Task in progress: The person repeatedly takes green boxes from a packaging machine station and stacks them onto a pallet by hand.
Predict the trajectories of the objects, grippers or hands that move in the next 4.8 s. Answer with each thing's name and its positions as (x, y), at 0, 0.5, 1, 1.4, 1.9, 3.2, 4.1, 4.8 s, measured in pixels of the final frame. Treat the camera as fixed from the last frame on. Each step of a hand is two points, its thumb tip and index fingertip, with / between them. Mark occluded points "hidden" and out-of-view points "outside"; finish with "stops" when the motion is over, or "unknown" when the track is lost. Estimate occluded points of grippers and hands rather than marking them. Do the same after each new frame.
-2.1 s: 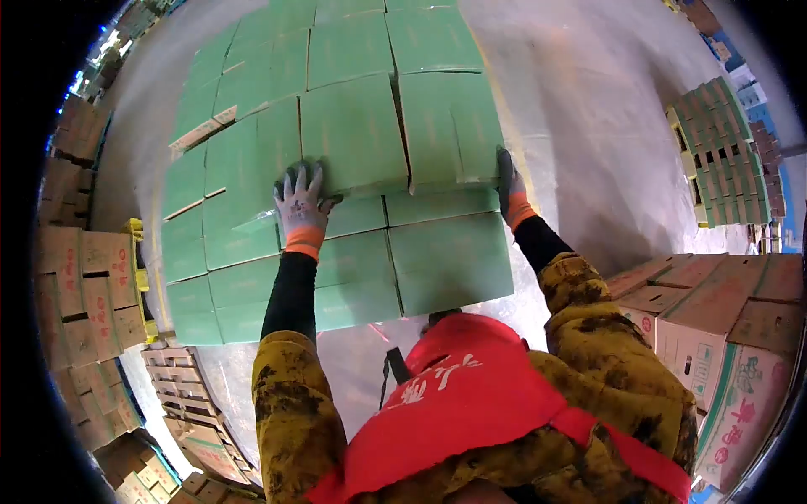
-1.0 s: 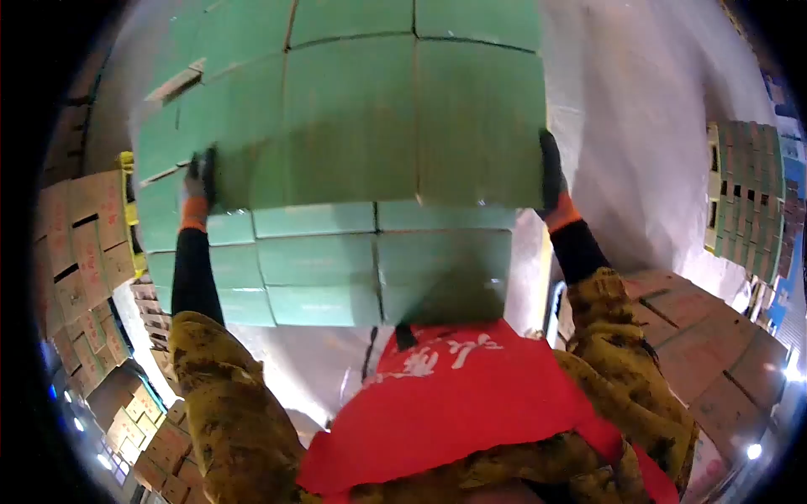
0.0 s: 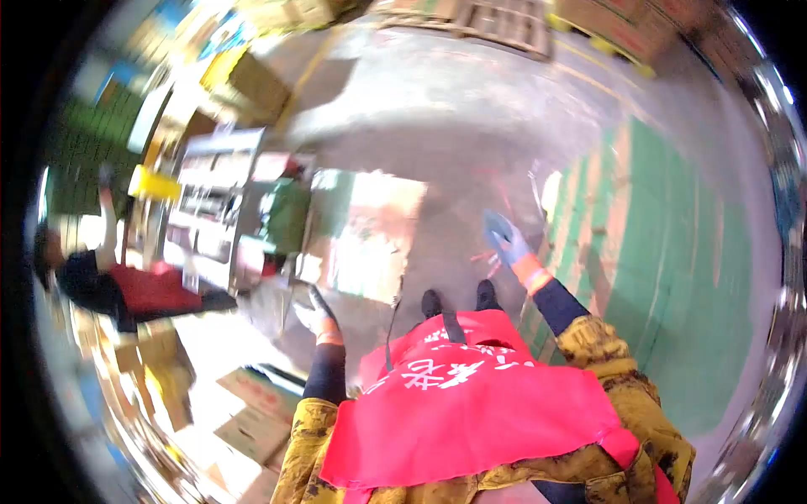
green cardboard box: (285, 214) (292, 217) (357, 267) (326, 283) (315, 337) (330, 288) (328, 318) (316, 283)
green cardboard box: hidden hidden hidden hidden (269, 213) (379, 230) (359, 163) (450, 167)
green cardboard box: hidden hidden hidden hidden hidden hidden (311, 228) (381, 222)
left hand: (314, 287)/(298, 297) (293, 247)/(296, 252) (362, 303)/(377, 298) (349, 318)/(361, 302) (331, 368)/(345, 347) (326, 314)/(329, 315) (333, 345)/(331, 344) (300, 312)/(303, 305)
right hand: (493, 233)/(492, 214) (312, 194)/(314, 177) (398, 259)/(397, 252) (360, 262)/(344, 234) (320, 183)/(327, 165) (408, 228)/(408, 206) (380, 144)/(380, 138) (487, 168)/(487, 159)

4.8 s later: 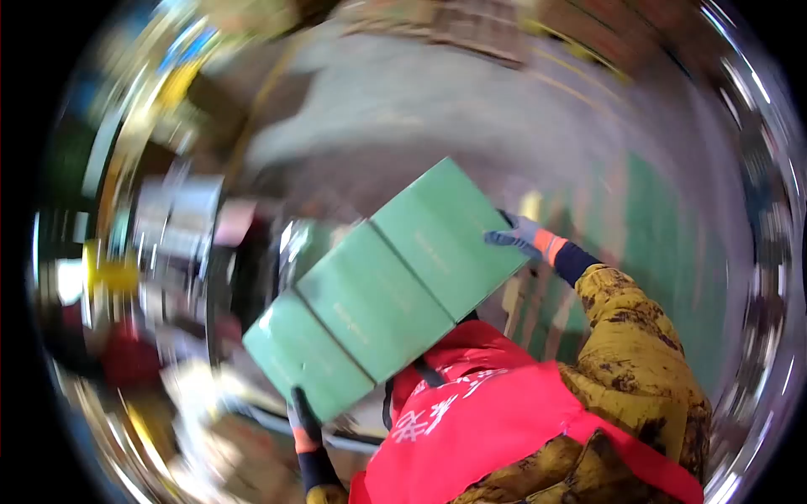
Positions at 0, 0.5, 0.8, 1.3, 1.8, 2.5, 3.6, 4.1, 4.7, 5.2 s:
green cardboard box: (306, 357) (630, 316) (649, 328) stops
green cardboard box: (450, 237) (558, 448) (589, 442) (618, 437) stops
green cardboard box: (375, 300) (605, 400) (628, 400) (631, 391) stops
green cardboard box: hidden hidden hidden hidden (297, 292) (467, 257) (703, 133) (727, 281) (721, 317) (734, 305)
green cardboard box: hidden hidden hidden hidden hidden (281, 288) (694, 85) (743, 228) (739, 271) (738, 273)
left hand: (297, 393)/(297, 381) (637, 296)/(627, 285) (659, 312)/(651, 303) (592, 326)/(605, 305) (281, 364)/(280, 353) (313, 326)/(276, 305) (675, 69)/(673, 74) (736, 216)/(735, 219) (736, 264)/(731, 257) (735, 236)/(735, 239)
right hand: (493, 241)/(487, 221) (562, 478)/(561, 471) (590, 473)/(583, 468) (649, 434)/(660, 428) (383, 249)/(388, 219) (524, 274)/(514, 258) (713, 145)/(711, 153) (726, 282)/(729, 289) (725, 328)/(721, 330) (737, 270)/(739, 281)

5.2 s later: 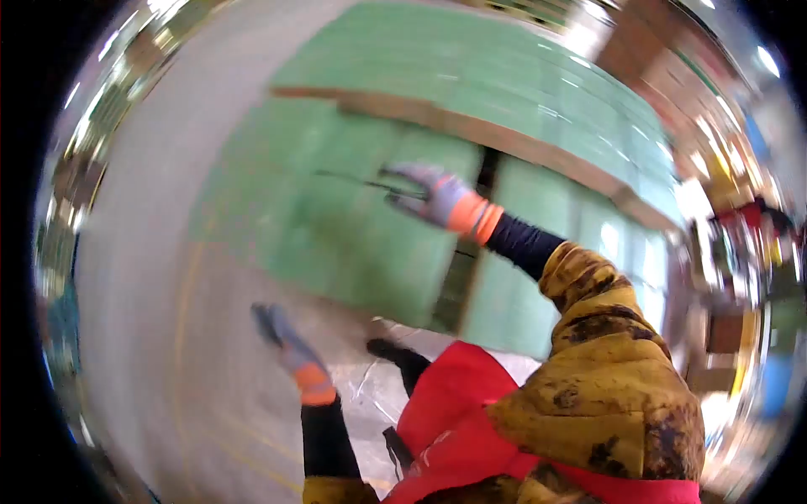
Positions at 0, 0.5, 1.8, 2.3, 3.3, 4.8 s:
green cardboard box: hidden (756, 282) (732, 247) (741, 252) (354, 291) hidden
green cardboard box: hidden hidden (724, 275) (730, 270) (367, 174) hidden
left hand: (277, 314)/(263, 305) (704, 391)/(697, 366) (708, 246)/(700, 246) (714, 260)/(707, 253) (385, 333)/(328, 332) (702, 264)/(693, 261)
right hand: (396, 201)/(391, 169) (703, 317)/(721, 303) (731, 294)/(736, 277) (746, 286)/(742, 278) (416, 152)/(420, 132) (727, 286)/(730, 270)

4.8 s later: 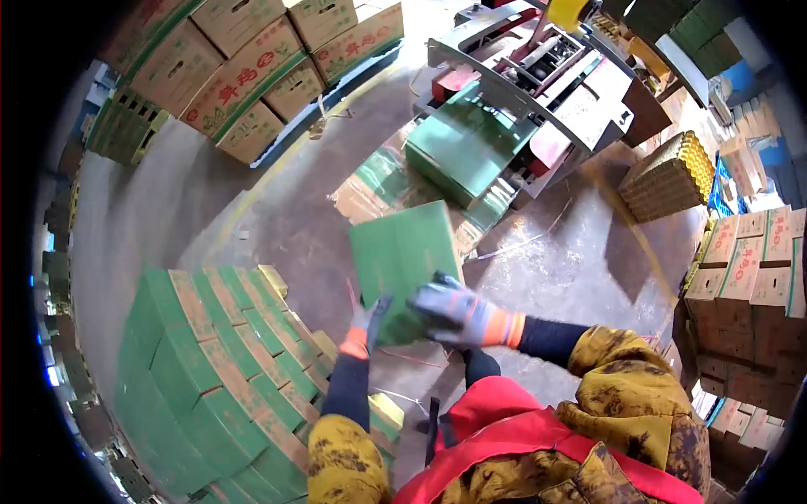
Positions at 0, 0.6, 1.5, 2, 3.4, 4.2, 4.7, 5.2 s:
green cardboard box: (406, 268) (370, 271) outside outside hidden hidden outside outside
green cardboard box: (467, 149) (481, 218) outside outside hidden hidden outside outside
green cardboard box: hidden hidden hidden hidden (353, 260) outside outside hidden
green cardboard box: hidden hidden hidden hidden (476, 156) outside outside hidden
left hand: (385, 299)/(381, 288) (353, 285)/(351, 285) outside outside (323, 305)/(333, 300) outside outside outside
right hand: (440, 342)/(414, 305) (524, 237)/(536, 199) outside outside/(202, 501) (486, 217)/(463, 183) outside/(267, 466) outside/(223, 493) outside/(219, 497)

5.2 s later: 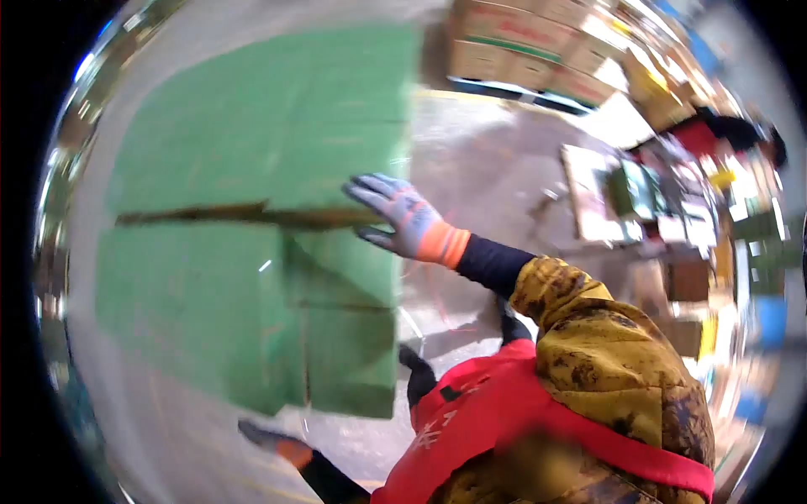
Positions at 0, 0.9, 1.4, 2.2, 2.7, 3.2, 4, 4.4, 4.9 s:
green cardboard box: (633, 192) (662, 204) (649, 197) (379, 483) (343, 407) hidden hidden hidden hidden
green cardboard box: hidden (665, 186) (633, 223) (379, 345) (337, 311) hidden hidden hidden hidden
green cardboard box: hidden hidden hidden (635, 194) (635, 194) (635, 194) (627, 169) (596, 185) (207, 489)
green cardboard box: hidden hidden hidden hidden hidden (665, 190) (652, 183) (635, 194) (243, 239)
left hand: (248, 412)/(248, 399) (583, 226)/(573, 227) (576, 209)/(562, 207) (365, 469)/(354, 458) (337, 444)/(328, 430) (552, 196)/(542, 198) (619, 158)/(608, 158) (572, 176)/(561, 174) outside/(200, 486)
right hand: (363, 234)/(352, 186) (645, 201)/(659, 185) (646, 246)/(643, 239) (447, 321)/(419, 292) (401, 275)/(386, 238) (656, 235)/(648, 234) (657, 199)/(646, 193) (635, 217)/(620, 213) (269, 352)/(251, 328)

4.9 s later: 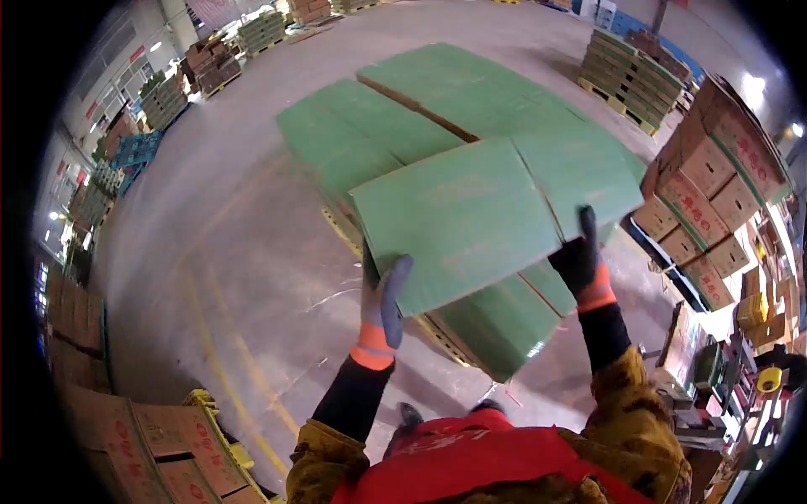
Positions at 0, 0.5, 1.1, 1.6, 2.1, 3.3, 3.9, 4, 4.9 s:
green cardboard box: (454, 224) (288, 98) (300, 99) (300, 99) (300, 99) (300, 99) (300, 99) (300, 99) hidden
green cardboard box: (580, 176) (373, 67) (363, 74) (352, 73) (352, 73) (352, 73) (352, 73) (352, 73) hidden
green cardboard box: hidden hidden hidden (703, 324) (713, 343) (702, 284) (315, 153) (307, 133) (347, 104)
green cardboard box: hidden hidden hidden hidden (731, 359) (727, 323) (412, 107) (384, 92) (398, 85)
left hand: (403, 263)/(385, 232) (278, 116)/(277, 114) (265, 151)/(272, 153) (507, 198)/(519, 176) (683, 335)/(680, 341) (672, 265)/(666, 263) (280, 180)/(290, 174) (276, 159)/(285, 155) (322, 152)/(330, 130)
right hand: (586, 217)/(566, 206) (353, 74)/(355, 82) (358, 69)/(356, 81) (654, 282)/(685, 273) (692, 350)/(705, 345) (717, 344)/(713, 336) (440, 123)/(434, 131) (408, 101)/(405, 112) (554, 196)/(580, 190)

